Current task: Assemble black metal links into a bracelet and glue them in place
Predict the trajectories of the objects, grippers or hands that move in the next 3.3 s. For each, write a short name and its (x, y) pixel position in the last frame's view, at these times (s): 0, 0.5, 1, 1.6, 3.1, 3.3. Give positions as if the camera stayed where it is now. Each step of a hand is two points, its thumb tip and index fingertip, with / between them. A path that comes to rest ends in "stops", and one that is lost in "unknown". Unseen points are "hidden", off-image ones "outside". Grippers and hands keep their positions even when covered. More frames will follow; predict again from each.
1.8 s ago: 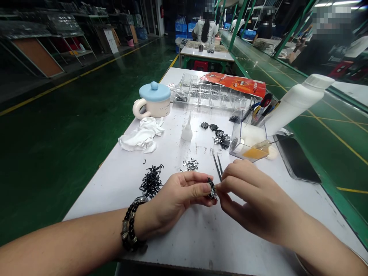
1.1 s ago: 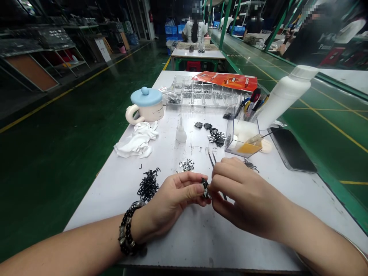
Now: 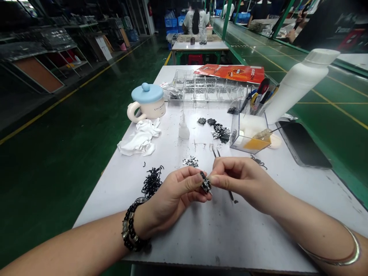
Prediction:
black metal link assembly: (206, 184) (204, 184) (203, 183) (202, 170) stops
left hand: (206, 174)/(208, 179) (204, 173)/(203, 178) (203, 175)/(202, 175) (198, 169)/(201, 170) (200, 176)/(196, 155) (200, 176)/(194, 152)
right hand: (209, 184)/(216, 187) (209, 180)/(214, 189) (213, 183)/(216, 194) (213, 182)/(208, 181) unknown

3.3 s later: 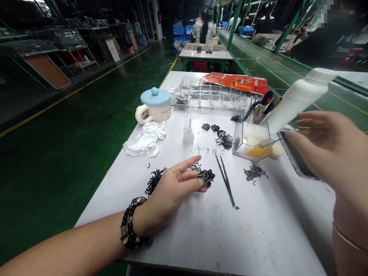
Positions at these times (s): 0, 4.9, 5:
black metal link assembly: (206, 176) (200, 187) (200, 186)
left hand: (206, 180)/(199, 156) (198, 193)/(203, 159) (198, 193)/(204, 159)

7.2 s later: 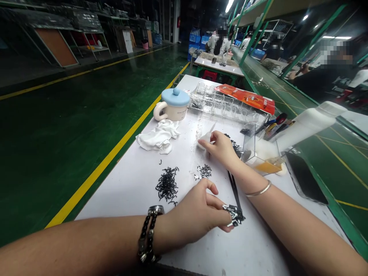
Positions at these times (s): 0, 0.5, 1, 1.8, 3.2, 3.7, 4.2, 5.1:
black metal link assembly: (234, 215) (230, 211) (241, 241) (242, 248) (230, 207) (229, 207) stops
small translucent glue bottle: (205, 139) (224, 144) (204, 140) stops
left hand: (231, 221)/(216, 195) (229, 215)/(214, 193) (239, 259)/(224, 218) outside/(231, 232) (224, 217)/(227, 202) (222, 217)/(224, 200) (224, 217)/(222, 198) (218, 216)/(224, 203)
right hand: (201, 141)/(211, 143) (219, 143)/(228, 146) (202, 146)/(210, 140) (179, 169)/(183, 170) unknown

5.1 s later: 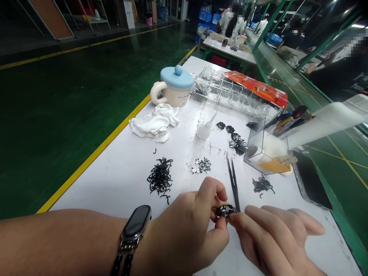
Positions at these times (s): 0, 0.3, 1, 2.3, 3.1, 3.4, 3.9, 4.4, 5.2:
black metal link assembly: (226, 211) (227, 212) (226, 212) (222, 209) (229, 203) (232, 200) (233, 198) (236, 203) (237, 200)
small curved black link: hidden hidden hidden hidden hidden hidden (271, 191) (260, 184) (244, 207)
left hand: (216, 220)/(224, 206) (219, 221)/(227, 206) (214, 216)/(228, 206) (218, 214)/(225, 204) (230, 205)/(217, 187) (234, 203)/(224, 188) (238, 204)/(232, 189) (242, 213)/(234, 194) (246, 206)/(239, 190)
right hand: (240, 223)/(233, 219) (240, 211)/(243, 219) (239, 211)/(229, 198) (233, 211)/(227, 210) (263, 196)/(264, 197) (263, 195)/(263, 200) (275, 195)/(278, 200) (263, 193)/(267, 193) (252, 210)/(252, 211)

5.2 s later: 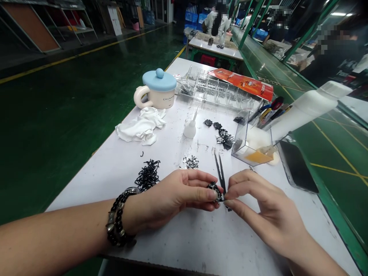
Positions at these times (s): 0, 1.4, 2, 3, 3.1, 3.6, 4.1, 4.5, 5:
black metal link assembly: (216, 192) (215, 197) (214, 192) (216, 192) (217, 193) (222, 203) (220, 205) (214, 199) (215, 201)
left hand: (220, 196)/(219, 183) (221, 200)/(220, 189) (218, 191)/(219, 184) (219, 191)/(217, 176) (220, 194)/(218, 178) (210, 218)/(232, 198) (203, 208)/(221, 208) (212, 205)/(219, 197) (218, 207)/(220, 208)
right hand: (231, 201)/(229, 201) (226, 203)/(228, 207) (228, 195)/(220, 195) (222, 201)/(219, 182) (222, 203)/(217, 185) (225, 206)/(221, 193) (221, 211)/(218, 197) (219, 206)/(216, 192) (219, 201)/(228, 209)

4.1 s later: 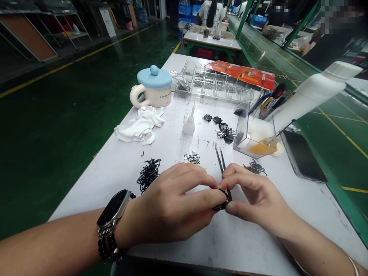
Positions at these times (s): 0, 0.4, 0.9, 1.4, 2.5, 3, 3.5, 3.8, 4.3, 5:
black metal link assembly: (222, 200) (216, 194) (216, 196) (213, 198) (212, 200) stops
small translucent glue bottle: (189, 125) (189, 125) (189, 125) (189, 125) (236, 122) (273, 188) (266, 189) (267, 190) (272, 197) (236, 145)
left hand: (205, 204)/(223, 202) (214, 200)/(221, 192) (220, 202)/(222, 203) (219, 202)/(218, 203) (211, 203)/(213, 202) stops
right hand: (223, 205)/(220, 192) (221, 201)/(218, 187) (221, 196)/(231, 204) (216, 193)/(225, 205) (245, 114)/(237, 124) (268, 180)/(271, 190) (263, 182)/(267, 189) (264, 183)/(266, 190) (274, 191)/(270, 195) (239, 145)/(253, 147)

